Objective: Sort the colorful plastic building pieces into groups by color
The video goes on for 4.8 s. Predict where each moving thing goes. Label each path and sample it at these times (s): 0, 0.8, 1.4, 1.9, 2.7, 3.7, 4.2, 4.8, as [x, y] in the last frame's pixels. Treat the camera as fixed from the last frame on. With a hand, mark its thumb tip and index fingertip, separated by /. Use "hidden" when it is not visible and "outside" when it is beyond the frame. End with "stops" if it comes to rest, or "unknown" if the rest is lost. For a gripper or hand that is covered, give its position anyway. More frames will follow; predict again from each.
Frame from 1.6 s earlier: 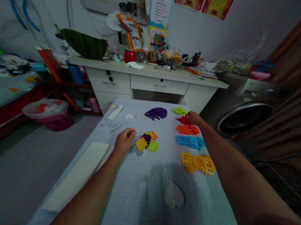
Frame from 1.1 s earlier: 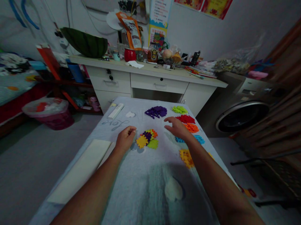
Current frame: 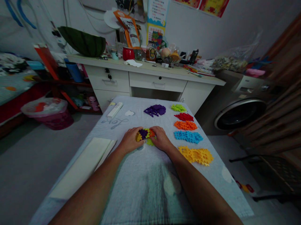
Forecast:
orange square piece: [152, 133] [172, 123] [178, 121] hidden hidden hidden hidden hidden
lime green perforated piece: [147, 132] [147, 132] [147, 132] [147, 132] [153, 131] [186, 108] [180, 104] hidden
left hand: [143, 141]/[144, 129] [144, 140]/[144, 129] [144, 141]/[144, 129] [144, 140]/[143, 128] [143, 138]/[141, 130] [143, 138]/[141, 129] [142, 135]/[140, 127] [141, 136]/[138, 128]
right hand: [152, 138]/[149, 130] [174, 121]/[173, 123] [180, 120]/[178, 121] [157, 135]/[155, 127] [156, 132]/[153, 130] [188, 110]/[185, 108] [179, 106]/[178, 103] [175, 109]/[173, 107]

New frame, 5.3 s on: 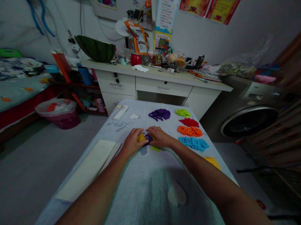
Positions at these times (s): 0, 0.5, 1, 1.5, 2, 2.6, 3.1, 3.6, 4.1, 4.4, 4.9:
solid purple square piece: [148, 137] [147, 141] [160, 128] [162, 132] [165, 112] [159, 112] hidden hidden hidden hidden hidden
lime green square frame piece: [156, 136] [156, 136] [156, 136] [156, 136] [156, 136] [156, 136] [156, 136] [159, 134] [169, 139] [169, 139] [184, 111]
solid yellow square piece: [142, 137] [140, 143] [141, 148] stops
left hand: [147, 140]/[144, 130] [139, 134]/[141, 131] [141, 136]/[142, 133] stops
right hand: [150, 143]/[145, 133] [150, 145]/[149, 138] [164, 130]/[164, 128] [164, 137]/[162, 130] [163, 117]/[165, 110] [159, 114]/[158, 110] [159, 138]/[155, 130] [161, 137]/[159, 134] [167, 136]/[166, 132] [170, 144]/[167, 136] [183, 113]/[185, 111]

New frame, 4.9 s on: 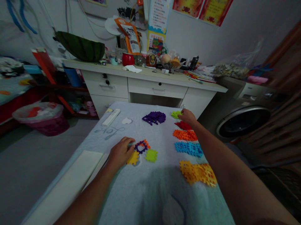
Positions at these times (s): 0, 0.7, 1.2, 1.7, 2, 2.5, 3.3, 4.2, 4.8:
solid lime green square piece: [151, 156] [151, 156] [151, 156] [152, 151] [156, 146] [163, 132] [180, 112] hidden hidden
purple square frame piece: [141, 148] [141, 148] [141, 148] [141, 148] [141, 148] [141, 148] [141, 148] [147, 136] [159, 123]
right hand: [179, 116]/[181, 114] [182, 114]/[182, 112] [160, 141]/[158, 137] [155, 156]/[154, 151] [159, 143]/[159, 143] [164, 137]/[163, 129] [180, 112]/[180, 110] [150, 136]/[149, 137] [157, 121]/[160, 119]

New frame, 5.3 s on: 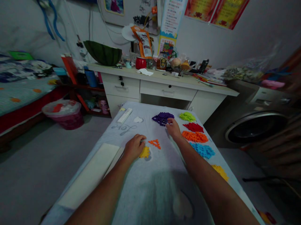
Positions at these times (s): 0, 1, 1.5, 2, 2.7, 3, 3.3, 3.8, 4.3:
orange triangle piece: [155, 144] [191, 129] hidden hidden hidden hidden hidden hidden hidden
solid yellow square piece: [144, 152] [144, 152] [144, 152] [144, 152] [194, 154] [210, 168] [206, 170] hidden hidden
right hand: [166, 125]/[165, 120] [191, 134]/[190, 129] [193, 135]/[190, 129] [144, 161]/[142, 150] [196, 150]/[194, 147] [212, 164]/[208, 160] [208, 165]/[204, 164] [188, 165]/[185, 160] [157, 167]/[157, 157]

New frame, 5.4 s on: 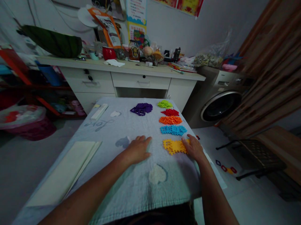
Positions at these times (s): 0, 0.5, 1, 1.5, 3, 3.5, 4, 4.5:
bunch of yellow pieces: [176, 147] [175, 144] [151, 130] [134, 130] [132, 126] stops
bunch of blue pieces: [173, 130] [173, 130] [173, 130] [169, 130] [144, 133] [142, 135] [135, 136] [137, 135]
left hand: [150, 154]/[152, 139] [177, 158]/[174, 136] [154, 138]/[150, 123] [134, 132]/[124, 120] [143, 142]/[135, 124] [136, 137]/[133, 130] [125, 133]/[125, 126] [135, 139]/[133, 129]
right hand: [183, 139]/[187, 135] [177, 138]/[177, 136] [156, 125]/[154, 128] [173, 124]/[175, 120] [151, 128]/[149, 119] [151, 129]/[149, 125] [153, 118]/[153, 114] [166, 120]/[168, 118]

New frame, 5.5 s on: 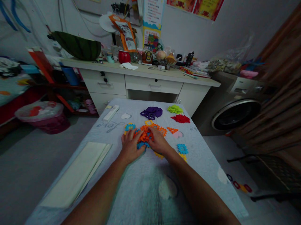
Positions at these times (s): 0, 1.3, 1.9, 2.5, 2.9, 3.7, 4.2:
bunch of blue pieces: [143, 145] [154, 148] [141, 148] [164, 148] stops
bunch of orange pieces: [150, 133] [149, 133] [150, 131] [160, 132] stops
bunch of red pieces: [181, 119] [181, 119] [181, 119] [179, 117] [177, 119] [144, 138] [141, 136]
left hand: [142, 144]/[142, 132] [149, 150]/[153, 146] [137, 138]/[134, 129] [152, 152]/[154, 141] [150, 149]/[152, 144] [146, 143]/[141, 129] [141, 140]/[140, 135]
right hand: [150, 140]/[146, 128] [157, 135]/[156, 128] [154, 144]/[146, 141] [177, 121]/[182, 114] [176, 122]/[178, 117] [154, 132]/[151, 123] [175, 124]/[174, 122]

